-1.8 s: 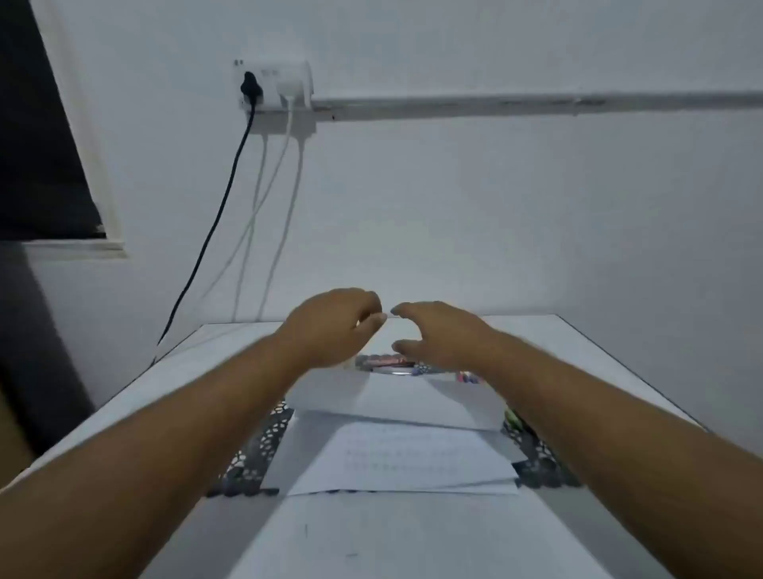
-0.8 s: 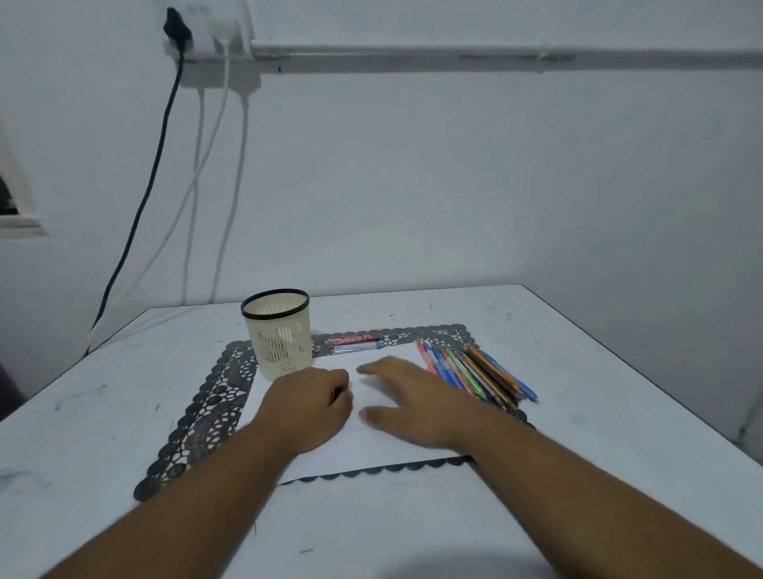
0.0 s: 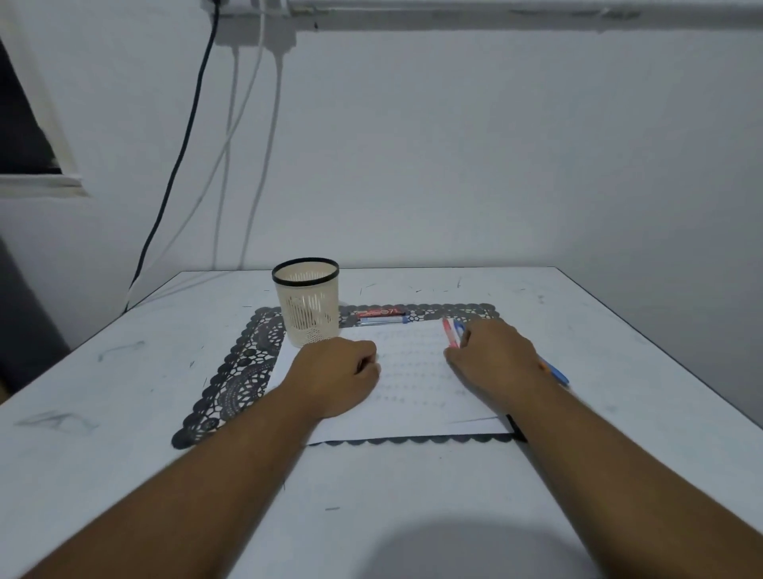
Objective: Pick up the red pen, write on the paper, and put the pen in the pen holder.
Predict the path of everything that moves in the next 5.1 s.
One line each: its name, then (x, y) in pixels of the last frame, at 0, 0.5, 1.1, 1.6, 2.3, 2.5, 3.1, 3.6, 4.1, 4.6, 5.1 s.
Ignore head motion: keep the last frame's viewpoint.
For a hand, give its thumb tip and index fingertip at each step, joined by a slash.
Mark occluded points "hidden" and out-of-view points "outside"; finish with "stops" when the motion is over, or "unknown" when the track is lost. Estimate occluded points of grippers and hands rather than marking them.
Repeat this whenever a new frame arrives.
pinkish-red pen: (453, 338) (451, 330) (385, 341) (364, 336) (359, 338) (360, 338) (352, 341) (354, 349) (355, 348) (357, 347) (368, 361)
small clear pen cap: hidden hidden hidden hidden hidden (389, 334) (399, 355) hidden hidden hidden (401, 357)
tiny dark pen plug: hidden hidden hidden hidden hidden hidden hidden hidden hidden (392, 343) (412, 352)
left hand: (373, 359)/(355, 370) (375, 357)/(354, 371) (380, 356)/(381, 327) (362, 337)/(368, 334) (361, 339)/(366, 337) (362, 339)/(366, 338) (356, 341)/(360, 343) (360, 347)/(364, 348) (365, 345)/(368, 347) (365, 344)/(369, 345) (362, 355)/(381, 351)
right hand: (457, 348)/(470, 356) (459, 342)/(474, 354) (393, 338)/(406, 352) (386, 323)/(382, 330) (389, 335)/(384, 336) (391, 334)/(387, 338) (402, 350)/(395, 350) (400, 341)/(392, 344) (395, 343)/(390, 347) (399, 342)/(397, 348) (422, 350)/(421, 358)

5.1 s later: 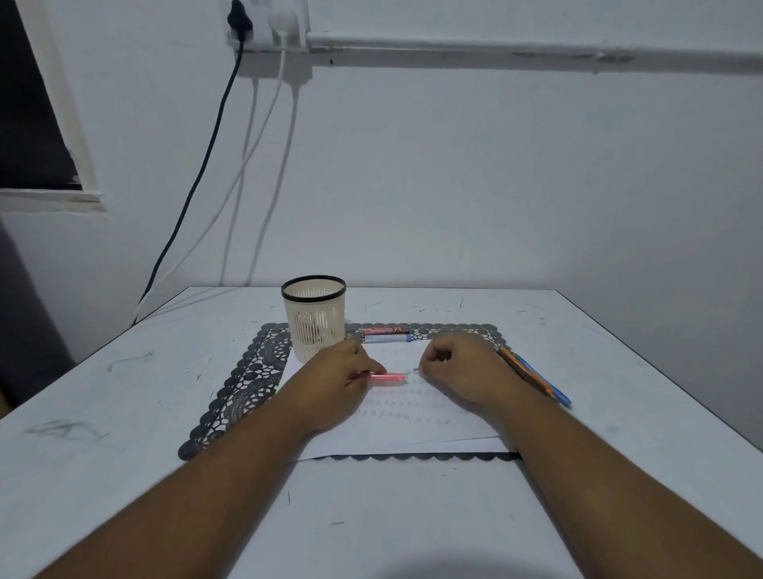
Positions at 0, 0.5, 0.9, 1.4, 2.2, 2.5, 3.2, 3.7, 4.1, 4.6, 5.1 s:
red lead refill case: (384, 331) (384, 331) (384, 331) (382, 329) (378, 334) (372, 352) (374, 345) (368, 343) (370, 336) (367, 332) (368, 328)
left hand: (367, 372)/(387, 369) (375, 382)/(386, 378) (377, 378)/(388, 375) (378, 382)/(388, 374) (358, 355)/(366, 326) (366, 362)/(369, 346) (367, 357)/(373, 341) (364, 352)/(368, 331) (365, 342)/(364, 321) (372, 338)/(370, 325) (373, 331)/(372, 318)
right hand: (426, 368)/(425, 376) (420, 372)/(419, 377) (416, 328)/(408, 331) (409, 329)/(402, 335) (400, 339)/(397, 338) (392, 349)/(388, 350) (395, 341)/(387, 332) (398, 335)/(396, 339) (395, 340)/(392, 342) (393, 346)/(388, 347) (388, 343)/(381, 349)

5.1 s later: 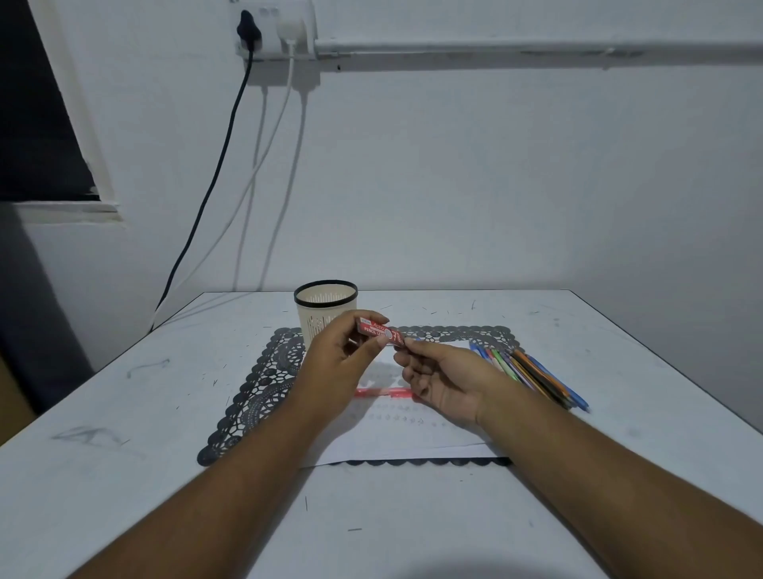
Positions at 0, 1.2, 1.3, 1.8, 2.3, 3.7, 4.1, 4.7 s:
red lead refill case: (381, 332) (388, 355) (385, 352) (387, 348) (382, 350) (390, 349) (409, 328) (403, 331)
left hand: (386, 335)/(385, 322) (380, 371)/(393, 345) (379, 370)/(393, 339) (382, 366)/(393, 337) (382, 364)/(393, 333) (383, 361)/(407, 330) (390, 330)/(408, 312) (401, 337)/(415, 338)
right hand: (401, 346)/(394, 352) (409, 334)/(412, 341) (406, 340)/(408, 339) (406, 330)/(411, 334) (405, 336)/(409, 330) (451, 329)/(451, 321) (454, 330)/(454, 323) (447, 332)/(448, 326)

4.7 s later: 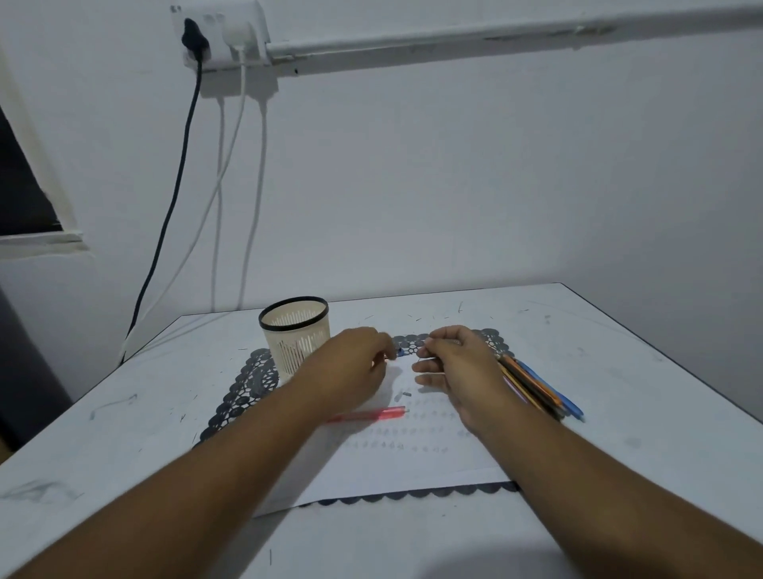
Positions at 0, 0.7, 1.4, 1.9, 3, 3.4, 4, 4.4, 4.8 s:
pinkish-red pen: (365, 415) (359, 384) (362, 383) (362, 381) (361, 382) (360, 378) (358, 378) (359, 376) (356, 371)
red lead refill case: (380, 346) (366, 355) stops
left hand: (377, 353)/(392, 353) (355, 386)/(358, 385) (354, 385)/(362, 384) (355, 383)/(362, 381) (355, 383)/(361, 381) (355, 380)/(361, 375) (354, 380)/(359, 376) (356, 377)/(360, 373) (352, 372)/(356, 369)
right hand: (426, 344)/(427, 337) (417, 340)/(417, 332) (404, 339)/(407, 332) (407, 336)/(411, 329) (405, 333)/(408, 327) (406, 330)/(410, 325) (404, 330)/(407, 324) (393, 342)/(396, 341) (391, 348)/(381, 350)

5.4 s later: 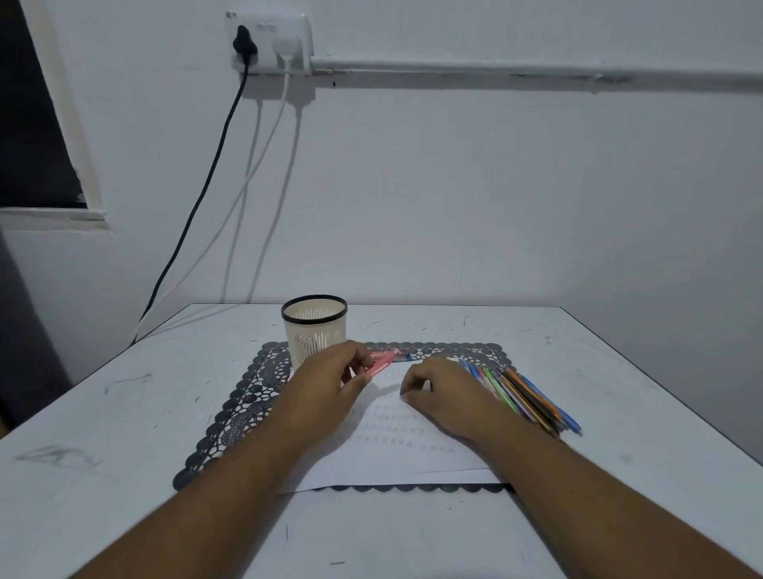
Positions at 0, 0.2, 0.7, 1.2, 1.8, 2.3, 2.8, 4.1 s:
tiny dark pen plug: (416, 397) (416, 397) (416, 397) (408, 383) (400, 366) (401, 366) hidden (397, 370)
left hand: (367, 375)/(372, 371) (365, 374)/(369, 370) (367, 381)/(367, 384) (363, 385)/(367, 386) (368, 381)/(370, 382) (370, 379)/(372, 378) (369, 376)/(371, 372) (363, 378)/(367, 378)
right hand: (407, 391)/(403, 397) (411, 379)/(408, 384) (421, 385)/(417, 389) (415, 384)/(416, 391) (409, 370)/(403, 365) (409, 371)/(405, 364) (402, 367)/(402, 362) (412, 366)/(407, 369)

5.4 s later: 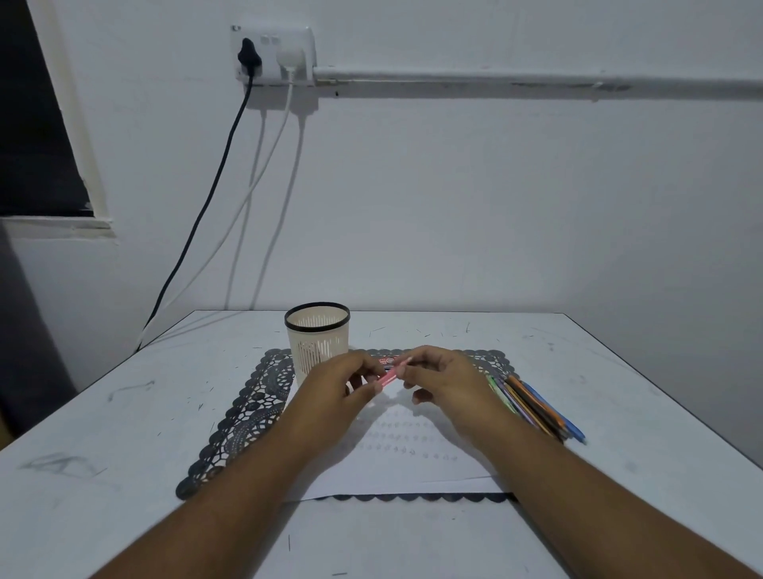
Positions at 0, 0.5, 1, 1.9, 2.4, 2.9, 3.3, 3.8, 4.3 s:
pinkish-red pen: (384, 380) (415, 359) (425, 363) (424, 356) (425, 363) (426, 361) (427, 360) (424, 356) (427, 362)
left hand: (378, 383)/(385, 375) (385, 401)/(382, 407) (394, 403)/(388, 406) (390, 391)/(385, 397) (390, 397)/(386, 403) stops
right hand: (398, 373)/(395, 370) (438, 323)/(416, 332) (454, 326)/(449, 349) (459, 317)/(443, 334) (458, 326)/(455, 348) (461, 327)/(457, 349) (464, 322)/(456, 349) (458, 319)/(449, 343) (461, 325)/(461, 350)

